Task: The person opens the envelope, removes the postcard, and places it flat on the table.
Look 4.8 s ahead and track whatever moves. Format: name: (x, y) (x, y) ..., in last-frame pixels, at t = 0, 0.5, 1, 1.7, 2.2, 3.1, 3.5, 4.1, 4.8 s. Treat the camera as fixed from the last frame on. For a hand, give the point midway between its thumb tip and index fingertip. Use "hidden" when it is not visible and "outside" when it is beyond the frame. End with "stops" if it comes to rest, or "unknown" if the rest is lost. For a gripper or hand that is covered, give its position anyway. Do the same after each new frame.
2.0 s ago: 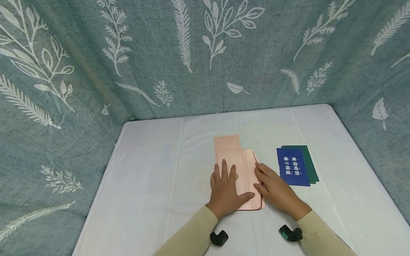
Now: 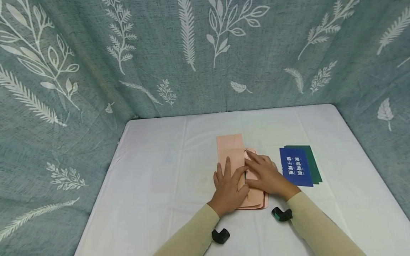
green postcard with white text: (245, 176) (246, 176) (245, 175) (247, 173) (248, 171) (250, 171) (251, 171) (253, 171) (256, 171)

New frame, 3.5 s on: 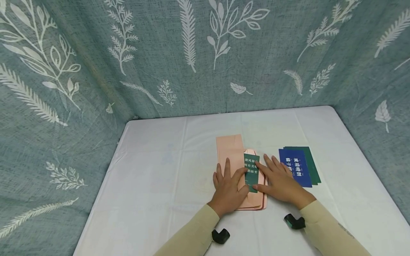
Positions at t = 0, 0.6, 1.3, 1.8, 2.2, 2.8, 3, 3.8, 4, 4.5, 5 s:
green postcard with white text: (250, 172) (253, 172) (255, 172) (256, 171) (256, 171) (256, 170) (256, 171) (259, 170) (261, 169) (264, 167) (270, 167)

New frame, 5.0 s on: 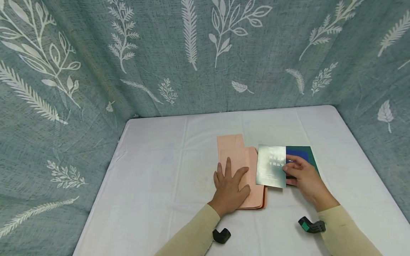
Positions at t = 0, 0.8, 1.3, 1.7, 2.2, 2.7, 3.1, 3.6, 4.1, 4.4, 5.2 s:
green postcard with white text: (271, 166) (286, 164) (293, 166) stops
right hand: (273, 160) (286, 159) (295, 159) (297, 160) (300, 160) (299, 159) (276, 160) (247, 170) (246, 175) (246, 175) unknown

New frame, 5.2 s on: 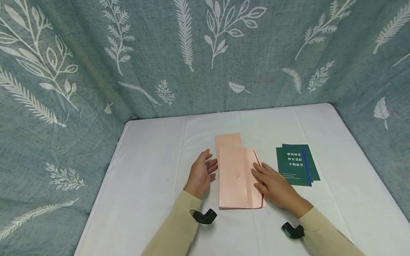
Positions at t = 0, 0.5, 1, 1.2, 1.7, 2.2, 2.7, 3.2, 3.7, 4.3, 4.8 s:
pink envelope: (228, 142) (228, 142) (228, 143) (226, 143) (218, 156) (212, 156) (203, 155) (200, 152) (212, 156) (227, 169) (233, 177)
left hand: (204, 151) (208, 152) (211, 154) (210, 154) (203, 153) (192, 152) (183, 152) (179, 150) (190, 152) (205, 162) (211, 169)

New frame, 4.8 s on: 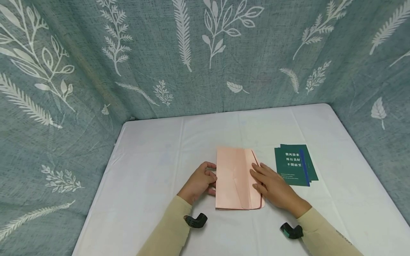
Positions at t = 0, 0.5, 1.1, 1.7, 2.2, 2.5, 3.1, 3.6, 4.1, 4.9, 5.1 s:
left hand: (209, 170) (208, 173) (221, 173) (224, 182) stops

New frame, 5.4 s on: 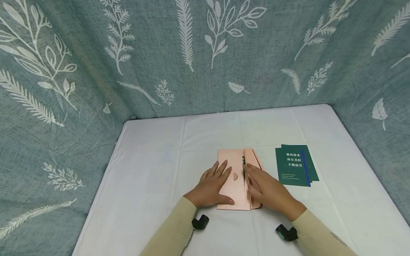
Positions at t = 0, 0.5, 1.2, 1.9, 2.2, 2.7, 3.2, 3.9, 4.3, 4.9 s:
right hand: (237, 173) (240, 173) (246, 175) stops

